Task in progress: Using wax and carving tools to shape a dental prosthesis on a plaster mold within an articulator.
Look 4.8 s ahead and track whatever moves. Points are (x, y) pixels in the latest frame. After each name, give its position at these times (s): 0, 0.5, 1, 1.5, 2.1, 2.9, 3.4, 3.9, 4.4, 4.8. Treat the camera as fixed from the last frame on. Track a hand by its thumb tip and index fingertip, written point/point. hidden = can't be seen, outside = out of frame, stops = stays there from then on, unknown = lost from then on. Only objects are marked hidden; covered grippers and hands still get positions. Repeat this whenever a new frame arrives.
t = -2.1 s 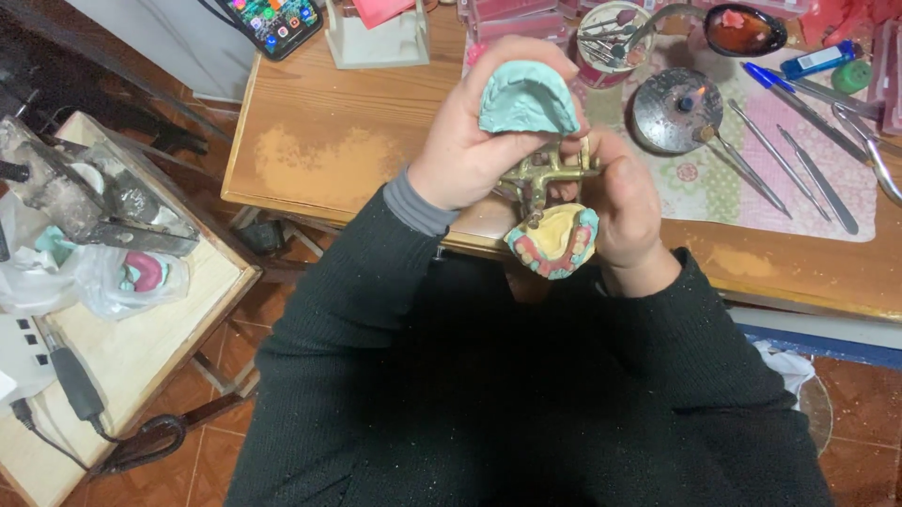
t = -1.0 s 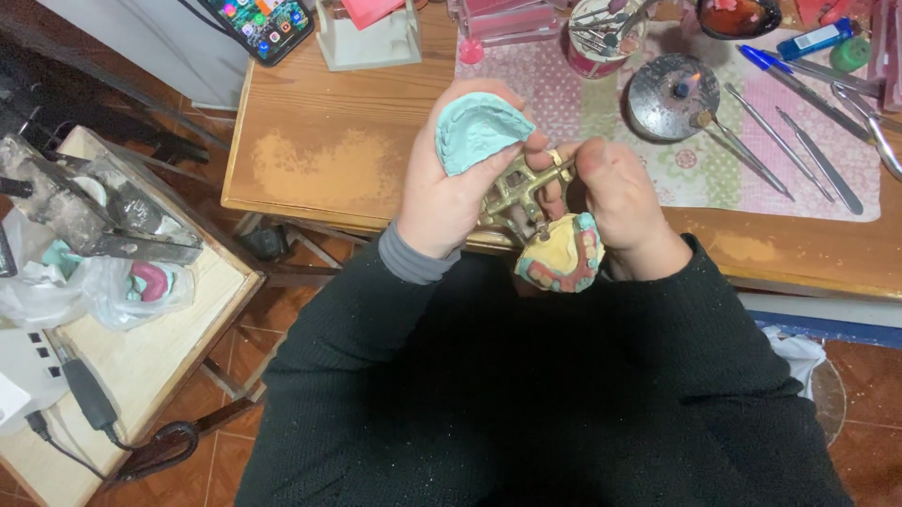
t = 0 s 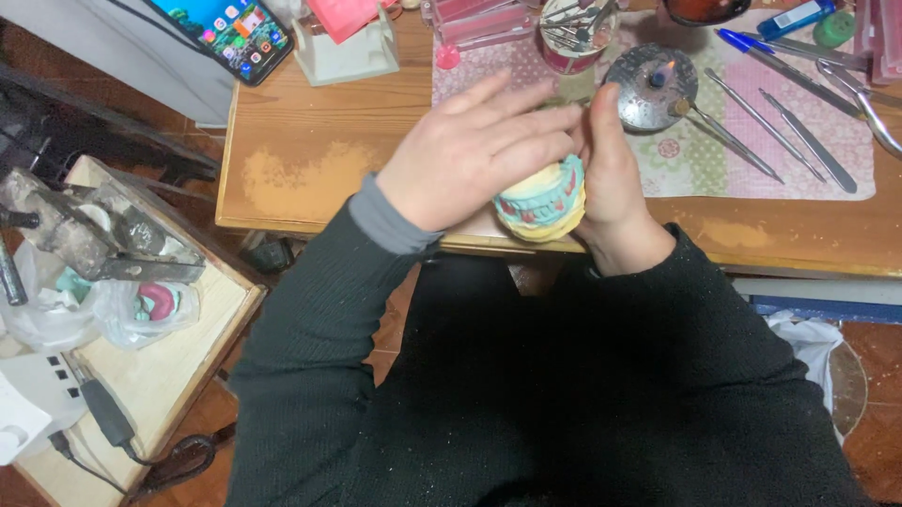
brass articulator with plaster dental casts: (540, 186) (538, 166) (141, 217) (169, 299) (472, 208) (530, 168) (527, 171) stops
double-ended metal wax spatula: (765, 125) (765, 125) (765, 125) (765, 125) (765, 125) (863, 124) (686, 164) (677, 162) (657, 157) (650, 154)
left hand: (536, 160)/(569, 134) (528, 220)/(531, 127) (242, 241)/(60, 217) (253, 306)/(83, 315) (484, 258)/(438, 168) (529, 217)/(506, 132) (541, 216)/(506, 131) (551, 232)/(491, 130) stops
right hand: (615, 84)/(532, 101) (617, 85)/(546, 104) (436, 203)/(466, 142) (299, 262)/(256, 196) (870, 283)/outside (847, 160)/(853, 145) (606, 154)/(624, 146) (597, 164)/(626, 157) (581, 165)/(604, 153) (578, 163)/(600, 151)

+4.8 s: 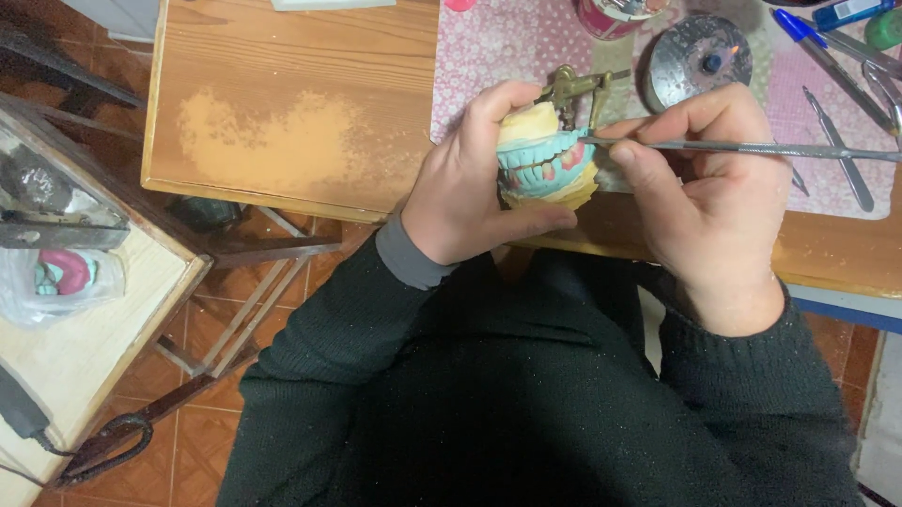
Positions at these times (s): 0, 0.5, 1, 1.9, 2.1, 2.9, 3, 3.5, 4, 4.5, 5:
double-ended metal wax spatula: (747, 148) (743, 152) (748, 162) (732, 186) (724, 197) (728, 189) (734, 189) (753, 177) (749, 179) (737, 190) (718, 208)
right hand: (626, 143)/(661, 132) (631, 145)/(664, 134) (638, 149)/(676, 140) (633, 157)/(667, 150) (628, 164)/(664, 170) (643, 158)/(677, 162) (638, 154)/(677, 147) (622, 152)/(656, 145) (634, 154)/(672, 148) (635, 161)/(677, 154) (628, 168)/(665, 166)

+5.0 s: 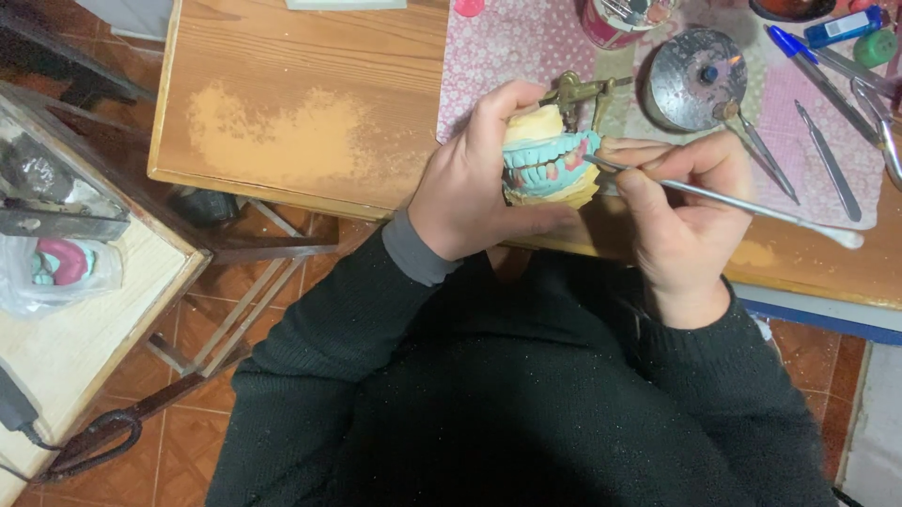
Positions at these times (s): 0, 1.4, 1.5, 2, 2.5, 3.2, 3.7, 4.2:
double-ended metal wax spatula: (722, 199) hidden hidden (761, 182) (688, 228) (689, 227) (683, 231) (676, 222)
left hand: (575, 220)/(532, 87) (561, 211)/(539, 94) (561, 208)/(537, 91) (557, 201)/(540, 95) (556, 204)/(545, 98) stops
right hand: (630, 170)/(665, 169) outside outside (674, 154)/(712, 147) (611, 182)/(657, 188) (612, 187)/(663, 193) (603, 189)/(654, 198) (600, 188)/(650, 197)

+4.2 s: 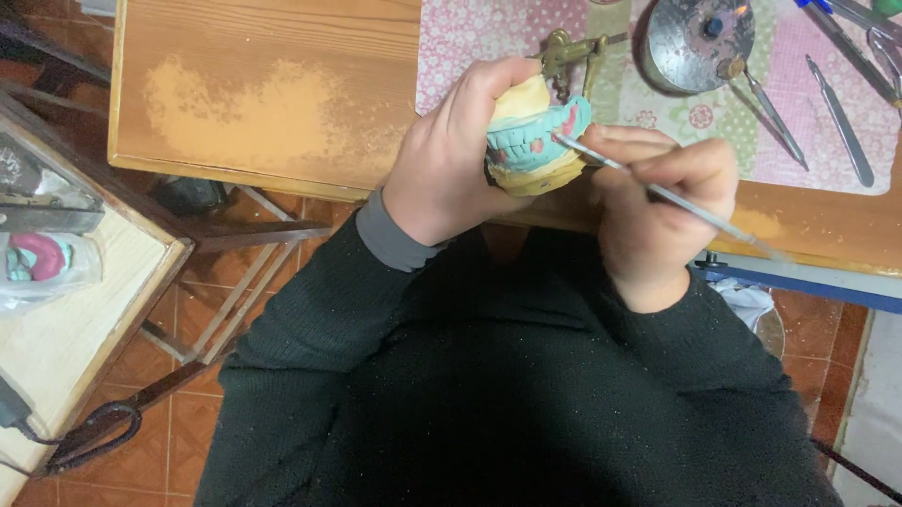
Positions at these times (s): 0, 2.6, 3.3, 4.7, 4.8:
double-ended metal wax spatula: (672, 199) hidden (691, 220) (678, 215) (677, 219)
left hand: (544, 177)/(522, 75) (544, 163)/(522, 53) (547, 172)/(523, 66) stops
right hand: (591, 165)/(644, 172) outside (597, 165)/(637, 172) (591, 178)/(652, 175) (586, 182)/(650, 178)

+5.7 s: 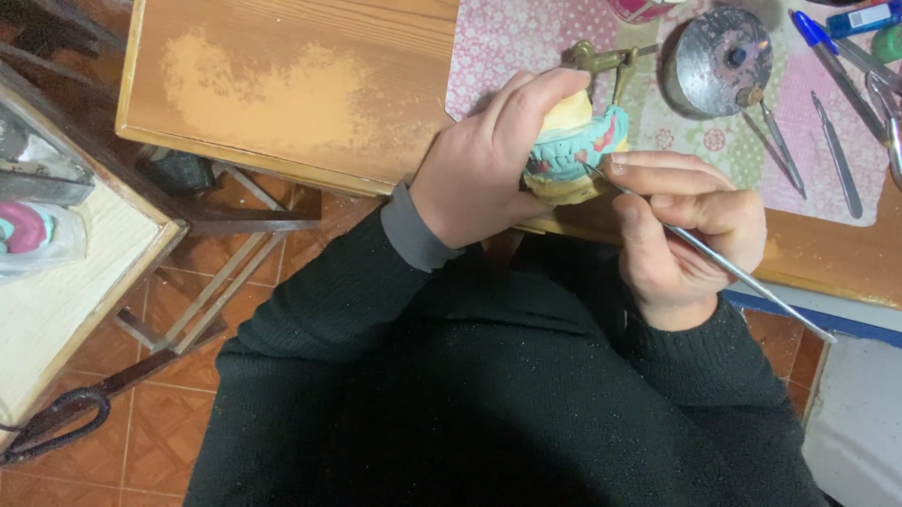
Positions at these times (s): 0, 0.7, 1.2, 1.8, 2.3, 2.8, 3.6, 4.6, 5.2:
double-ended metal wax spatula: (706, 249) (711, 248) (714, 248) (712, 248) (722, 237) (721, 243) (605, 292) (678, 291) hidden
left hand: (576, 186)/(567, 82) (570, 187)/(566, 84) (567, 185)/(566, 81) (571, 184)/(564, 83) (562, 198)/(569, 79) (568, 193)/(562, 85) (571, 178)/(558, 83) (571, 194)/(570, 80) (557, 195)/(572, 70)
right hand: (621, 189)/(675, 202) (624, 190)/(680, 201) (625, 188)/(681, 199) (621, 185)/(676, 199) (628, 187)/(679, 201) (622, 187)/(673, 200) (566, 200)/(598, 233) (618, 223)/(674, 239) unknown

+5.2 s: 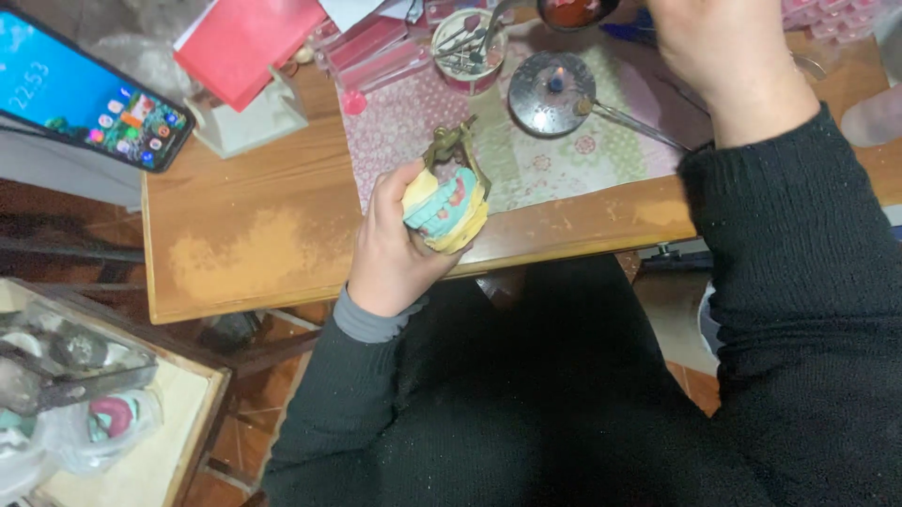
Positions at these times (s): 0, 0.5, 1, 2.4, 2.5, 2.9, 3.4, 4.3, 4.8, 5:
brass articulator with plaster dental casts: (447, 194) (445, 195) (440, 188) (429, 192) (432, 192) (434, 195) (432, 195) (420, 205) (432, 199) (437, 195)
translucent plastic alcohol torch bottle: (875, 120) (875, 120) (875, 120) (532, 233) (535, 228) (538, 219) (553, 221) (567, 236) (545, 232) (551, 219)
left hand: (471, 241)/(416, 163) (459, 244)/(412, 162) (461, 254)/(408, 157) (462, 257)/(403, 182) (463, 258)/(404, 184) (461, 256)/(410, 191) (458, 260)/(401, 185) (457, 256)/(393, 180) (475, 249)/(431, 152) (477, 248)/(431, 148)

